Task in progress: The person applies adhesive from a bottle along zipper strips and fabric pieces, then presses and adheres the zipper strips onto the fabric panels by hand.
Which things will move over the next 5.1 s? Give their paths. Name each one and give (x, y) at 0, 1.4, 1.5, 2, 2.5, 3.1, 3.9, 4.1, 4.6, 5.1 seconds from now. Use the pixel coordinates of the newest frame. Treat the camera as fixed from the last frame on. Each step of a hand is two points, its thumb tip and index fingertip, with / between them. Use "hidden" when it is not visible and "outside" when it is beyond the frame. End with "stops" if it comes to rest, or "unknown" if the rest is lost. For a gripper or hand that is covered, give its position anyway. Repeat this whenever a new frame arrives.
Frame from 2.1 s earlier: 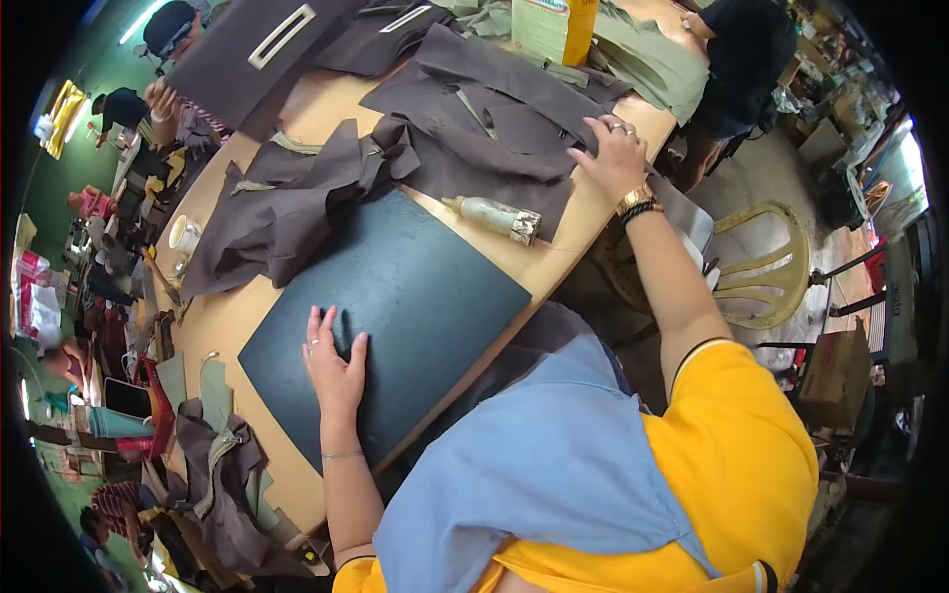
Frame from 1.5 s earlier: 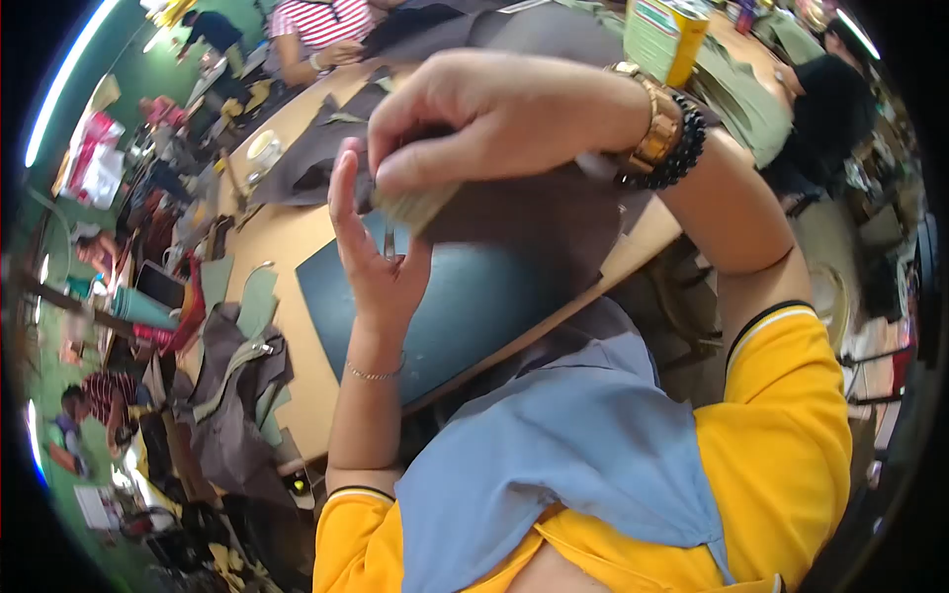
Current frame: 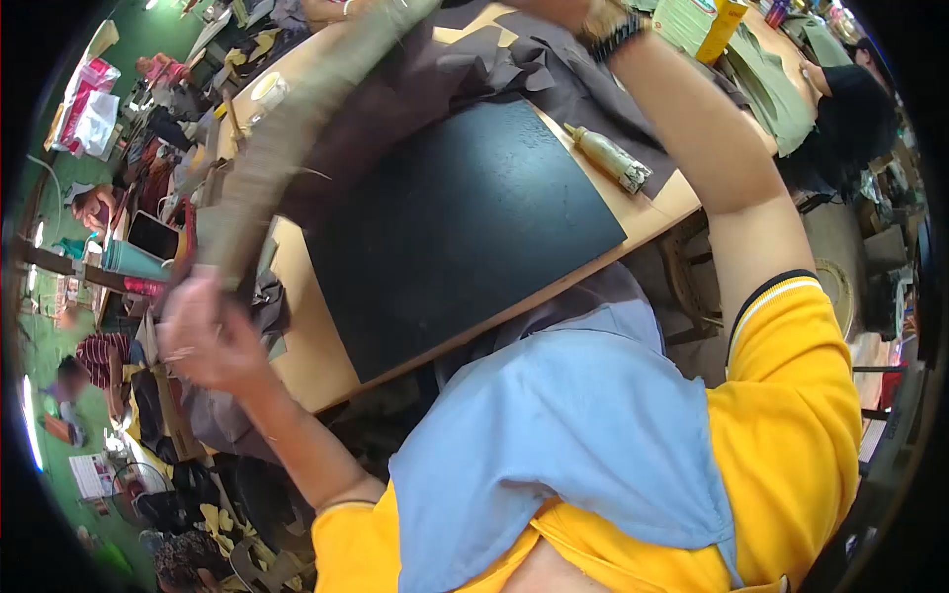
dark fabric panel with green zipper: (348, 119) (396, 210) (393, 212) (383, 225) (375, 229) (393, 206) (414, 219) (406, 221) (405, 229) (405, 230)
left hand: (208, 289)/(201, 269) (485, 253)/(473, 197) (474, 242)/(459, 190) (439, 249)/(416, 201) (442, 253)/(417, 201) (434, 220)/(421, 184) unknown
right hand: outside (518, 106)/(514, 93) (512, 108)/(511, 101) (457, 276)/(457, 260) (450, 275)/(460, 271) (456, 271)/(454, 242) (526, 119)/(526, 113) (497, 119)/(495, 113) (526, 137)/(526, 120) (546, 126)/(535, 118)

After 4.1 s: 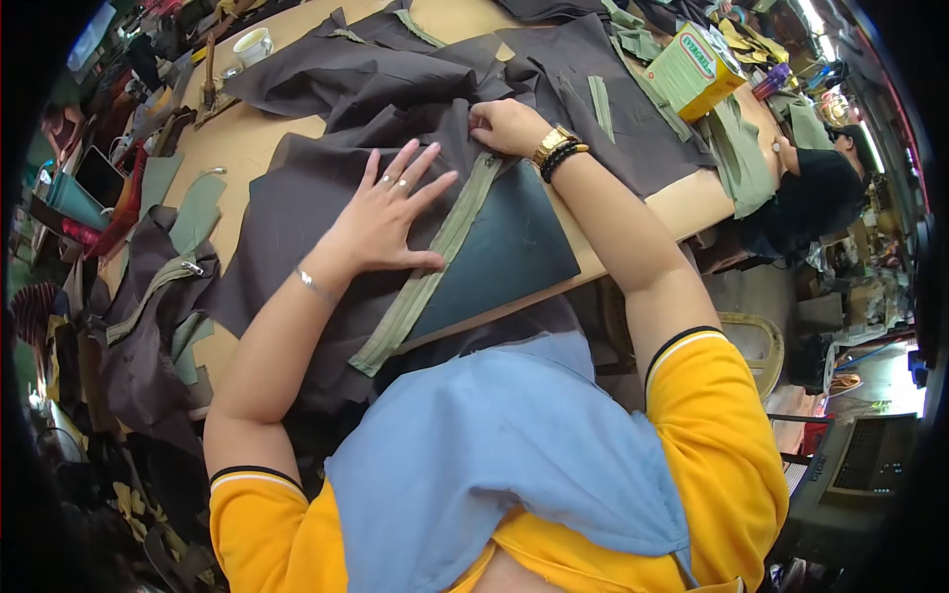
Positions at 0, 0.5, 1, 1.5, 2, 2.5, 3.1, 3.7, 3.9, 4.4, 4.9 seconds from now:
glue squeeze bottle: hidden hidden hidden (593, 173) (556, 162) (552, 164) (550, 164) (543, 178) (541, 184) (529, 204) (513, 235)
right hand: (477, 130)/(475, 124) (503, 155)/(506, 138) (524, 149)/(514, 138) (596, 190)/(603, 180) (568, 178)/(578, 151) (566, 178)/(574, 149) (564, 179)/(570, 149) (559, 192)/(562, 164) (558, 199)/(561, 169) (549, 219)/(549, 184) (536, 246)/(531, 210)

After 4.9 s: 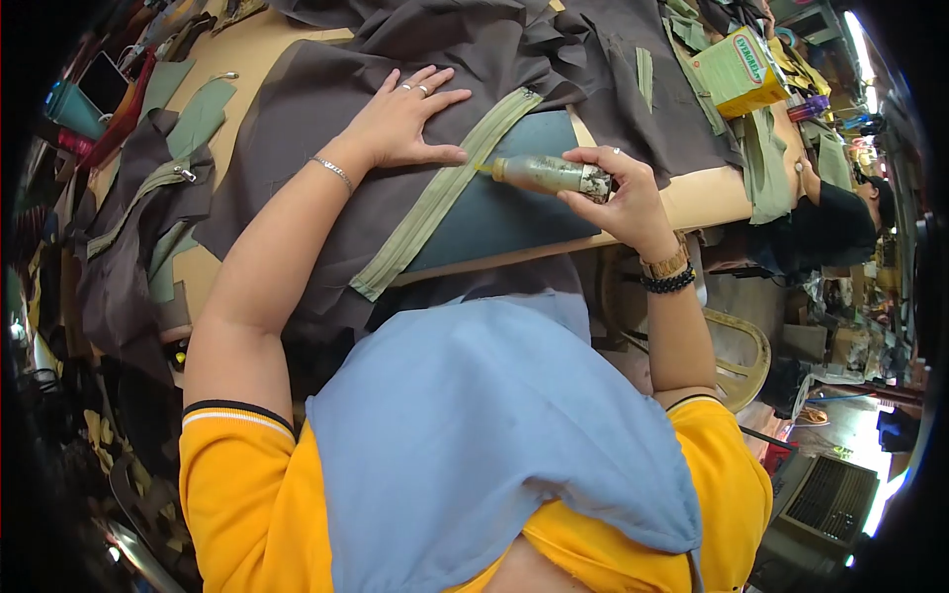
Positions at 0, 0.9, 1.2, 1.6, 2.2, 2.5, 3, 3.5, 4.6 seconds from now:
glue squeeze bottle: (549, 176) (492, 241) (498, 222) (480, 241) (452, 265) (444, 274) (603, 96) (586, 91) (576, 92)
right hand: (566, 194)/(569, 157) (515, 258)/(514, 217) (517, 242)/(522, 203) (500, 260)/(501, 222) (476, 280)/(471, 242) (475, 290)/(465, 245) (611, 111)/(622, 90) (600, 102)/(607, 75) (591, 103)/(594, 75)

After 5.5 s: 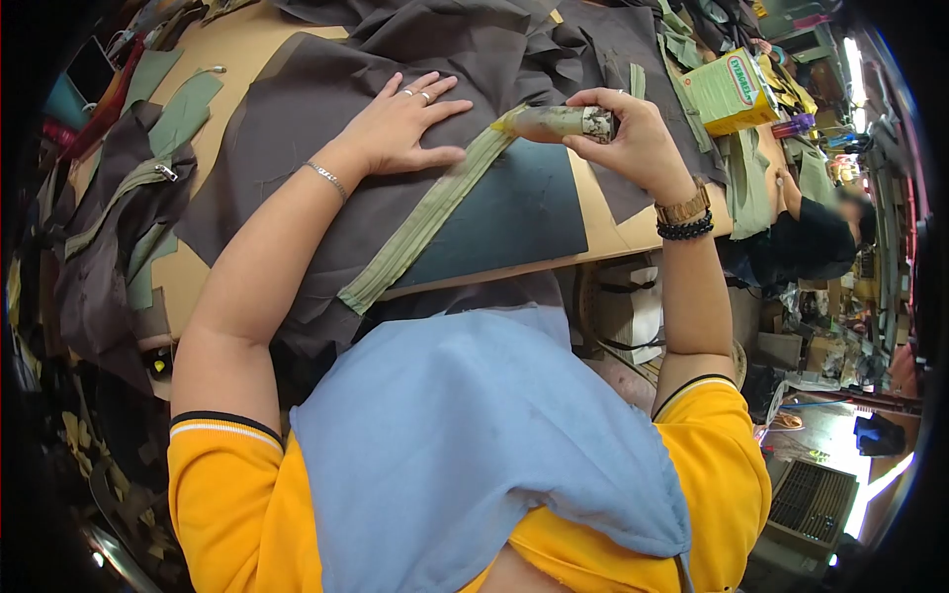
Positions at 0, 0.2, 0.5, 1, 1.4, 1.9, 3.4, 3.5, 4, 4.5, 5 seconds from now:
glue squeeze bottle: (556, 125) (547, 132) (533, 148) (513, 179) (490, 207) (463, 238) (617, 173) (614, 180) stops
dark fabric panel with green zipper: (371, 141) (369, 142) (369, 142) (370, 146) (370, 148) (370, 162) (385, 129) (386, 130) outside (309, 11) (309, 11)
dark fabric panel with pocket and zipper: (626, 64) (626, 64) (626, 64) (626, 64) (626, 64) (626, 64) (626, 64) (626, 64) (626, 64) (626, 64) (656, 97)
left hand: (457, 162)/(465, 103) (450, 137)/(464, 104) (447, 131)/(464, 104) unknown
right hand: (572, 138)/(575, 105) (566, 146)/(566, 111) (554, 161)/(554, 124) (532, 196)/(530, 156) (513, 221)/(512, 181) (493, 250)/(487, 207) (609, 196)/(622, 173) (608, 198)/(624, 177) (617, 196)/(632, 181) (643, 189)/(650, 180) (702, 87)/(694, 88)

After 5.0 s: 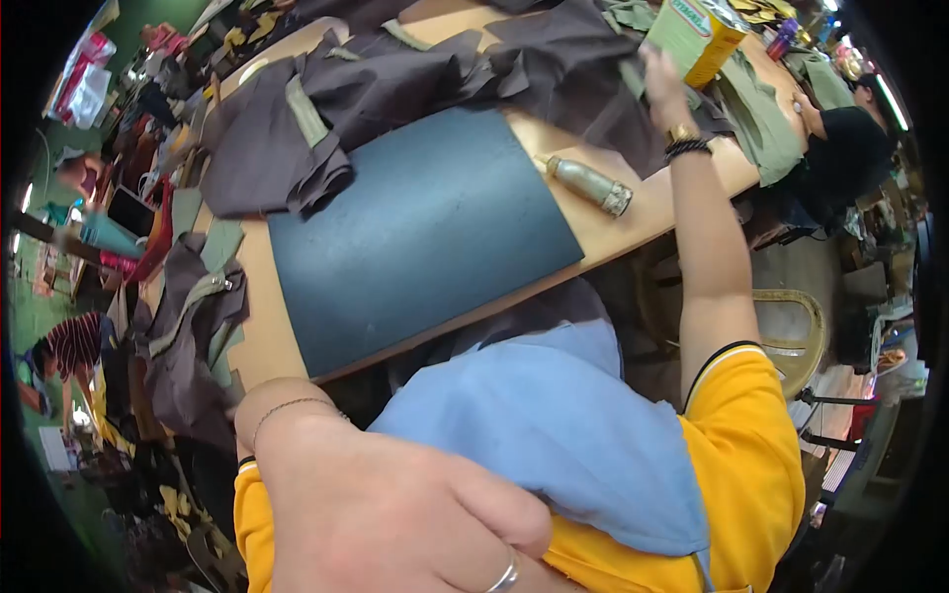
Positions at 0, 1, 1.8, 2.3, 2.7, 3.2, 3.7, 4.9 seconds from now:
dark fabric panel with pocket and zipper: (578, 82) (457, 175) (401, 162) (320, 133) (365, 175) (366, 172) (371, 188) (366, 171)
right hand: (638, 44)/(637, 49) (538, 181)/(534, 131) (408, 48)/(397, 46) (456, 67)/(413, 71) (430, 225)/(429, 211) (404, 258)/(399, 252) (401, 255)/(403, 248) (460, 149)/(469, 135)

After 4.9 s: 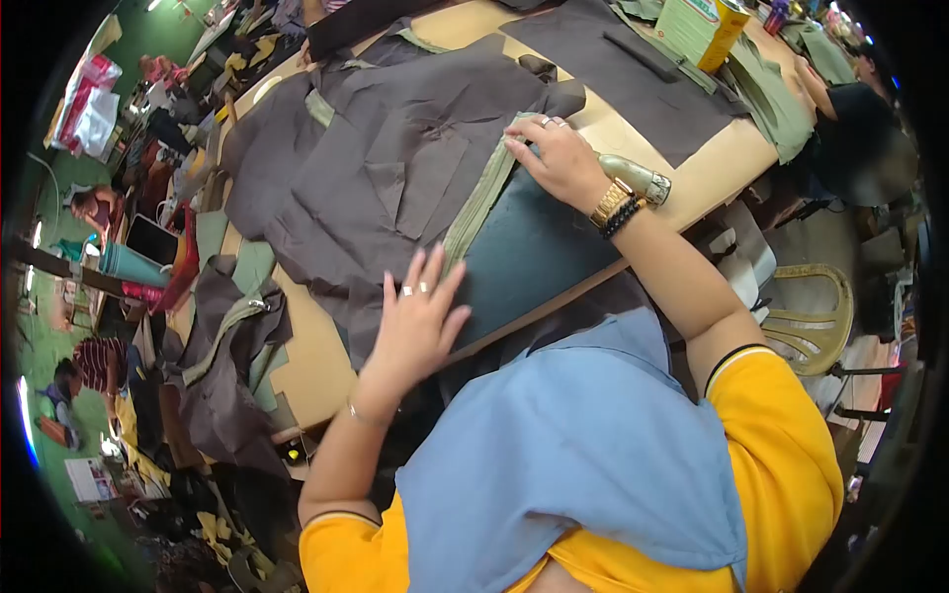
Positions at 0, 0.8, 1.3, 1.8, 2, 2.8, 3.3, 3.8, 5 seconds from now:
glue squeeze bottle: (632, 176) (632, 176) (632, 176) (632, 176) (632, 176) (632, 176) (632, 176) (616, 168) (588, 119)
left hand: (460, 308)/(459, 261) (408, 312)/(402, 297) (423, 255)/(417, 248) (373, 284)/(363, 288) (372, 289)/(363, 289) (429, 274)/(420, 259) (388, 297)/(376, 292) (406, 322)/(401, 306) (401, 321)/(396, 311)
right hand: (505, 150)/(510, 135) (514, 141)/(518, 110) (515, 142)/(520, 109) (514, 143)/(519, 110) (511, 137)/(516, 107) (506, 150)/(520, 113) (498, 151)/(511, 110) (588, 161)/(602, 128) (601, 132)/(596, 101)

